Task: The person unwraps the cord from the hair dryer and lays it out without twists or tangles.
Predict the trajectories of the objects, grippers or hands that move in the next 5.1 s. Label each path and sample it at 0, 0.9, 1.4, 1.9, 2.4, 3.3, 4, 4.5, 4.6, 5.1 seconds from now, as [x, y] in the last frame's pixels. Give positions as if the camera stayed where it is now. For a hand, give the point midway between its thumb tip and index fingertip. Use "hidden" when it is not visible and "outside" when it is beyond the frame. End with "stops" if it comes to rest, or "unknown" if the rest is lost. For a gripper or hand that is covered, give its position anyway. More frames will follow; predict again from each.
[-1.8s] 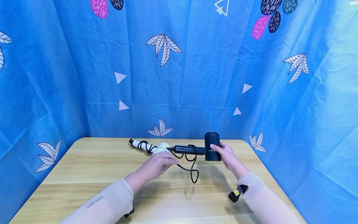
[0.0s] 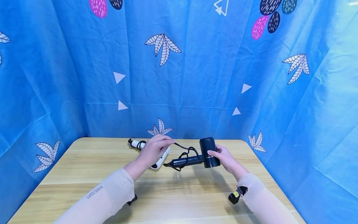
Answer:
black hair dryer with cord: [202, 158] [208, 159] [212, 159] [217, 159] [221, 160] [226, 161] [229, 162] stops
left hand: [171, 144] [156, 141] [150, 146] [145, 154] [139, 158] [126, 161] [118, 170] [113, 174] stops
right hand: [206, 150] [210, 152] [215, 152] [220, 153] [224, 154] [230, 155] [232, 156] stops

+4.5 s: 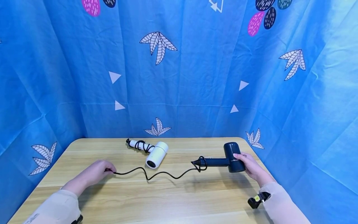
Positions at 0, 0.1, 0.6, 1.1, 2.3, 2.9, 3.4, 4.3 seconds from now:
left hand: [111, 174] [111, 175] [111, 177] [112, 178] [117, 177] [120, 169] [128, 164] [159, 168]

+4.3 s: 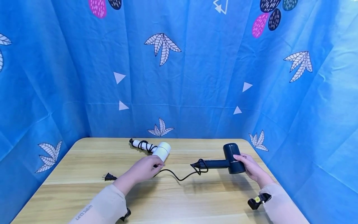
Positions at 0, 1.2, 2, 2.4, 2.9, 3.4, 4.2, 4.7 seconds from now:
left hand: [161, 168] [180, 171] [188, 173] [191, 176] [191, 176] [191, 177] [189, 176] [186, 168]

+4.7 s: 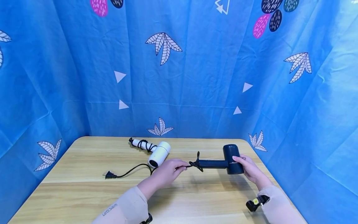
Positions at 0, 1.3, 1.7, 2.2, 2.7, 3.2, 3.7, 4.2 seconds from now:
black hair dryer with cord: [227, 164] [229, 162] [231, 161] [233, 160] [234, 160] [236, 162] [239, 164] [242, 165]
left hand: [186, 168] [180, 175] [175, 181] [164, 183] [153, 186] [145, 188] [140, 189] [136, 191]
right hand: [231, 157] [233, 156] [235, 156] [238, 155] [239, 154] [241, 155] [243, 157] [246, 158]

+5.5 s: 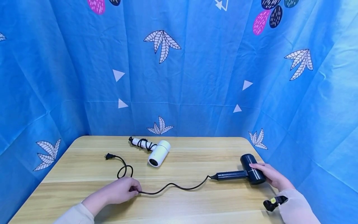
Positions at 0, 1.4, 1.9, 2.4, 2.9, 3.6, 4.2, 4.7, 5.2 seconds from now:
left hand: [137, 195] [138, 191] [137, 189] [135, 183] [131, 175] [128, 169] [127, 175] [121, 178] [112, 183]

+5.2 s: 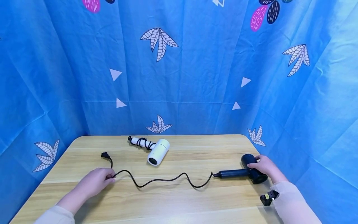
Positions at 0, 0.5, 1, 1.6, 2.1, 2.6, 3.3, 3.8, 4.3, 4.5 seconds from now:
left hand: [111, 182] [103, 183] [97, 188] [97, 189] [101, 188] [102, 187] [104, 185] [106, 179] [109, 172] [110, 169]

